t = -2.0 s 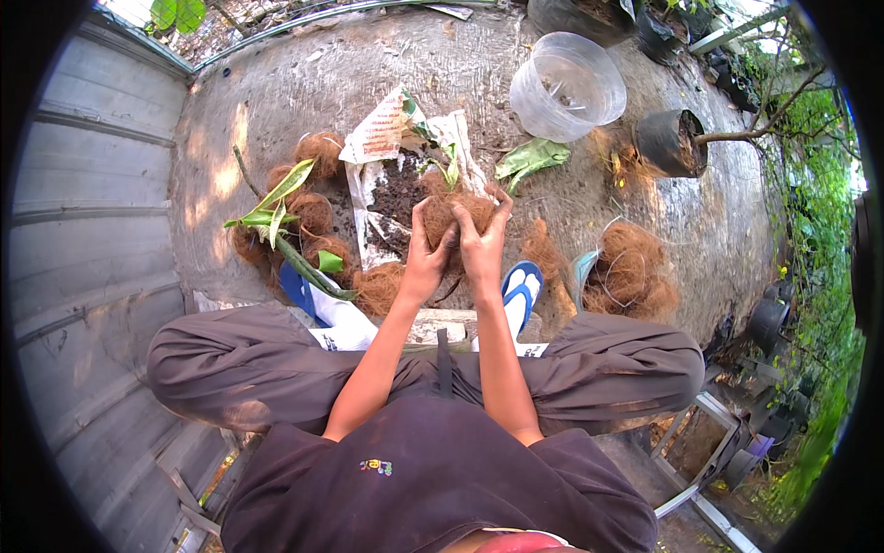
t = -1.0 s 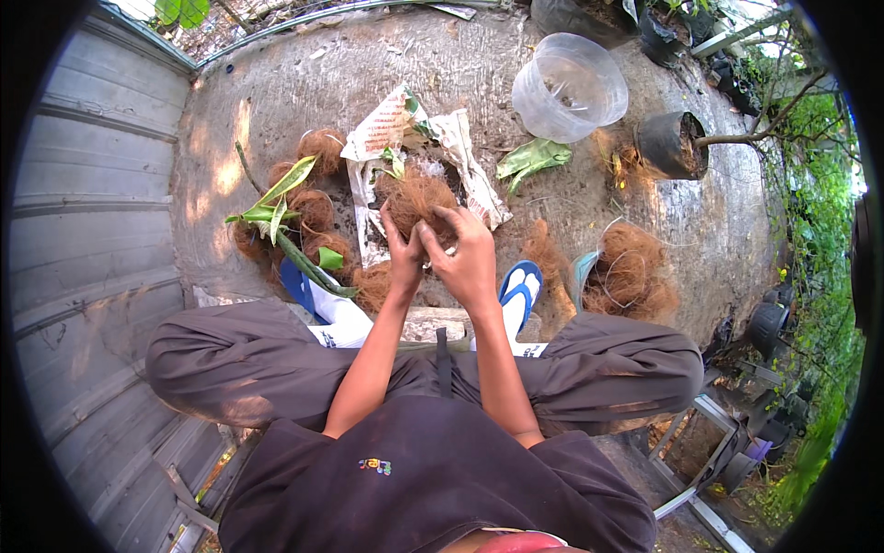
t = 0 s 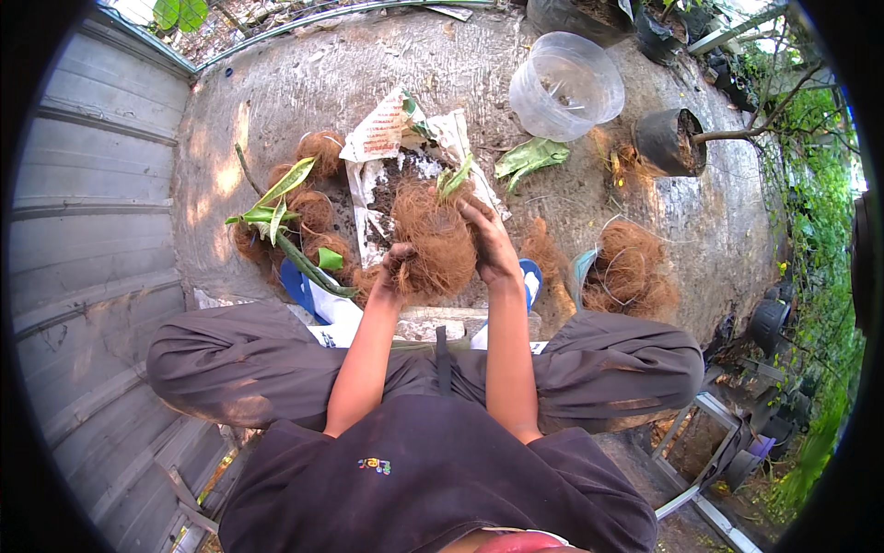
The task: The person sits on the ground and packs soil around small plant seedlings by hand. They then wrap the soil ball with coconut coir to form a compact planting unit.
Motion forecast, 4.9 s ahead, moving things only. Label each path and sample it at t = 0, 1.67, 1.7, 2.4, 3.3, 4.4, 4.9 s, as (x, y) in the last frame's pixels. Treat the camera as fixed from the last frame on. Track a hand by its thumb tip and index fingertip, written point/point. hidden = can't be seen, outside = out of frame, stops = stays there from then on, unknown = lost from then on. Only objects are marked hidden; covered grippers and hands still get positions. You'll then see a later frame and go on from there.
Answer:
coir-wrapped seedling ball: (435, 242) (434, 228) (434, 227) (431, 231) (422, 216) (424, 226) (432, 231)
left hand: (402, 248)/(425, 223) (451, 252)/(413, 183) (450, 251)/(414, 183) (445, 241)/(426, 207) (433, 226)/(409, 194) (440, 237)/(402, 205) (437, 239)/(422, 198)
right hand: (465, 203)/(457, 194) (431, 227)/(435, 209) (433, 225)/(435, 207) (414, 229)/(422, 218) (416, 227)/(448, 190) (424, 229)/(438, 201) (427, 240)/(433, 212)

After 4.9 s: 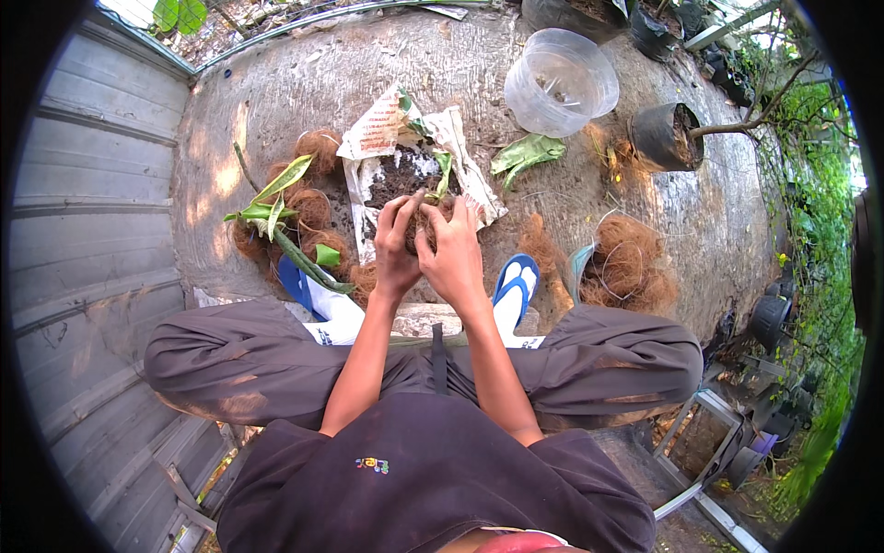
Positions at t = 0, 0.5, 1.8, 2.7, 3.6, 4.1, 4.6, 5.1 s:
coir-wrapped seedling ball: (427, 225) (413, 217) (455, 236) (437, 234) (418, 210) (420, 206) (410, 218) (435, 225)
left hand: (433, 233)/(417, 192) (426, 226)/(396, 195) (479, 263)/(444, 196) (455, 245)/(430, 212) (390, 202)/(412, 196) (393, 197)/(411, 190) (383, 206)/(405, 193) (418, 217)/(426, 208)
right hand: (422, 234)/(428, 206) (412, 233)/(416, 211) (447, 213)/(452, 201) (497, 149)/(499, 150) (418, 209)/(443, 199) (419, 210)/(441, 188) (409, 236)/(448, 204) (444, 218)/(456, 204)

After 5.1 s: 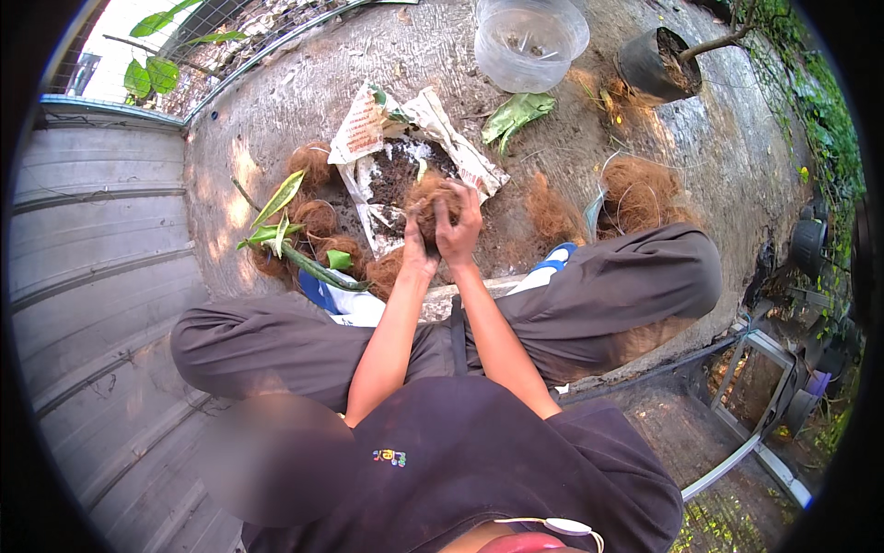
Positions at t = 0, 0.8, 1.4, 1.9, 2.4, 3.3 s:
coir-wrapped seedling ball: (432, 207) (434, 221) (422, 219) (450, 246) (454, 259) (462, 260)
left hand: (414, 203)/(423, 193) (424, 208)/(420, 198) (418, 202)/(415, 202) (462, 244)/(443, 232) (455, 265)/(438, 236) (454, 280)/(452, 245)
right hand: (436, 199)/(446, 182) (456, 202)/(437, 199) (452, 206)/(448, 201) (474, 235)/(458, 239) (471, 247)/(477, 257) (476, 235)/(481, 238)

